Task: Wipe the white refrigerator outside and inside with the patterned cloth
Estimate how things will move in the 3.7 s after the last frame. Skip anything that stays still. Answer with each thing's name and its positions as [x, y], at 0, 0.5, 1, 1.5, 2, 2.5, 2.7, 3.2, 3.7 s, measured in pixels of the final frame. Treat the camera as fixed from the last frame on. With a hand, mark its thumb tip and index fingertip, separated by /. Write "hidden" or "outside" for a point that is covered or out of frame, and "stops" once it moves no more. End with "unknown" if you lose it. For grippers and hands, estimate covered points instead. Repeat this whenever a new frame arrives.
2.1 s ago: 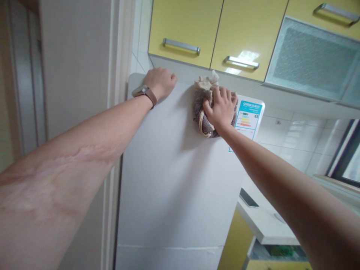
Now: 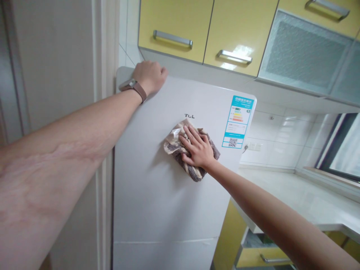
brown and cream patterned cloth: [191, 150] [189, 158] [188, 167] [188, 173] [186, 182] [185, 192] [185, 197] [183, 209] [182, 228]
right hand: [181, 153]/[179, 136] [180, 163]/[177, 146] [178, 173]/[175, 155] [178, 181]/[174, 163] [176, 190]/[173, 172] [175, 201]/[172, 183] [175, 206]/[171, 188] [173, 218]/[170, 201] [174, 239]/[168, 224]

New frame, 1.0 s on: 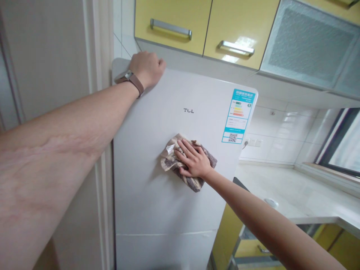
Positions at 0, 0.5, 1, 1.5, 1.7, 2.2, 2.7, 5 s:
brown and cream patterned cloth: [188, 163] [187, 169] [186, 177] [185, 188] [185, 192] [183, 203] [182, 222] [188, 96]
left hand: [161, 61]/[154, 66] [160, 60]/[154, 66] [161, 60]/[153, 65] [161, 61]/[153, 64] [161, 60]/[153, 63] [161, 59]/[153, 62] [160, 59]/[153, 62] [166, 58]/[162, 60]
right hand: [178, 168]/[175, 151] [177, 176]/[174, 159] [176, 185]/[173, 168] [175, 196]/[172, 178] [175, 201]/[171, 184] [173, 212]/[170, 196] [174, 232]/[169, 218] [177, 98]/[181, 82]

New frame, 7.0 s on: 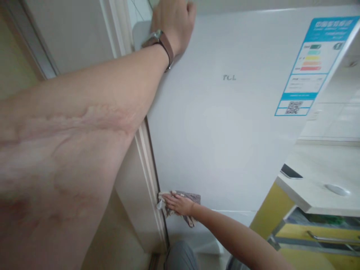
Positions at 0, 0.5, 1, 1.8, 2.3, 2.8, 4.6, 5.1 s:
brown and cream patterned cloth: [180, 206] [219, 189] [254, 46] [242, 33] [227, 45] [222, 49] [163, 166] [172, 199]
right hand: [173, 212]/[168, 204] [214, 197]/[205, 186] [245, 36]/[247, 21] [213, 22]/[222, 28] [209, 18]/[219, 33] outside/[222, 18] unknown

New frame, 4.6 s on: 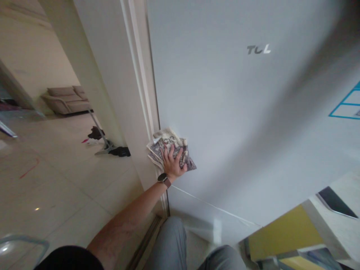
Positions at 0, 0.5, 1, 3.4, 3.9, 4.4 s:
brown and cream patterned cloth: [170, 151] [175, 182] [175, 148] [192, 154] [192, 188] [205, 183]
left hand: [186, 163]/[181, 150] [186, 191]/[187, 183] [185, 159]/[191, 148] [208, 167]/[206, 154] [203, 199]/[200, 201] [212, 194]/[214, 194]

